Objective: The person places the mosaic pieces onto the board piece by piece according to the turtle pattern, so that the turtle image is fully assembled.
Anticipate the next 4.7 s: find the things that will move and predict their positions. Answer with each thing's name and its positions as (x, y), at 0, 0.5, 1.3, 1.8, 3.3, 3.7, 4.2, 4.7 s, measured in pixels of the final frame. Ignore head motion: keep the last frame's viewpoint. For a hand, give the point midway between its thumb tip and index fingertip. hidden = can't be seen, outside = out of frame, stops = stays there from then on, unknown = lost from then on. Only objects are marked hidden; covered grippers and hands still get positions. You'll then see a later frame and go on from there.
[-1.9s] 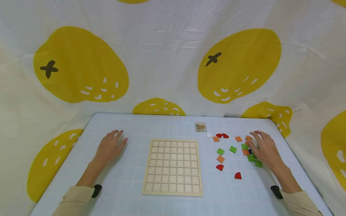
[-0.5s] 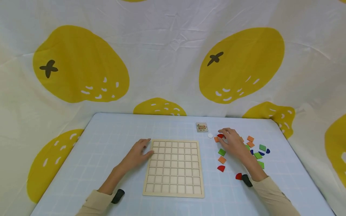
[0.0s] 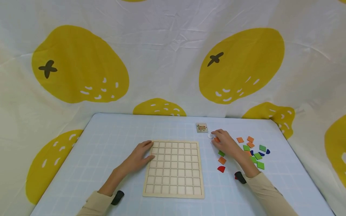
white round eye piece: (210, 136) (210, 136) (210, 137) (210, 137) (209, 139) (207, 140) stops
right hand: (212, 139) (210, 139) (208, 139) (208, 140) (208, 141) (206, 143) (204, 143) (205, 146)

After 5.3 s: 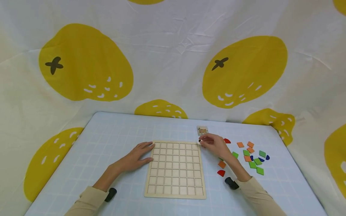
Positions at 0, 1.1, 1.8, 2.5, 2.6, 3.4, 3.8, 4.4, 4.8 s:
white round eye piece: (200, 140) (174, 140) (160, 147) (157, 150) stops
right hand: (200, 142) (174, 140) (160, 147) (155, 149) (155, 149) (157, 149) (167, 148) (189, 147) (201, 147)

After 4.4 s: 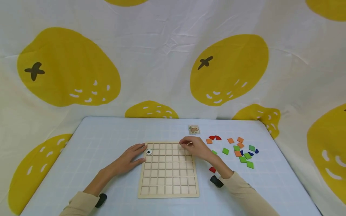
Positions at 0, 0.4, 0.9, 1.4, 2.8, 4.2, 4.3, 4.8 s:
green square tile: (214, 152) (214, 152) (214, 152) (214, 152) (197, 147) (166, 147) (164, 147) (155, 151)
right hand: (180, 146) (192, 146) (208, 147) (212, 152) (197, 147) (165, 148) (163, 148) (154, 152)

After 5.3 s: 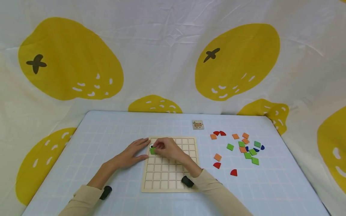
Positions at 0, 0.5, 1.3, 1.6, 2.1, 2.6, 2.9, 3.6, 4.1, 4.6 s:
right hand: (152, 151) (151, 153) (150, 153) (150, 152) (161, 148) (177, 145) (187, 146) (205, 156) (213, 166) (215, 169)

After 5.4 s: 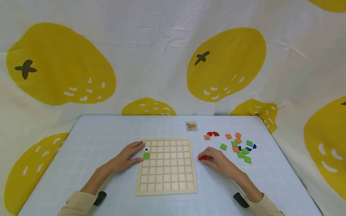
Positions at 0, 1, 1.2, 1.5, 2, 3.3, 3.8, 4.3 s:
red quarter-circle tile: (202, 158) (182, 151) (179, 150) (173, 148) (162, 146) (153, 149) stops
right hand: (200, 162) (179, 155) (176, 153) (170, 151) (160, 149) (150, 148) (151, 149) (156, 149)

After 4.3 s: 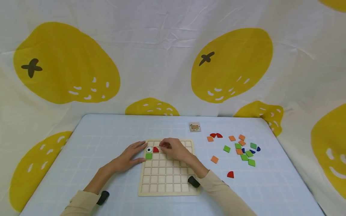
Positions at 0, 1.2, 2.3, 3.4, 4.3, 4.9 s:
green square tile: (227, 149) (227, 149) (227, 148) (213, 144) (189, 142) (174, 143)
right hand: (159, 149) (198, 145) (224, 149) (213, 144) (189, 143) (172, 144)

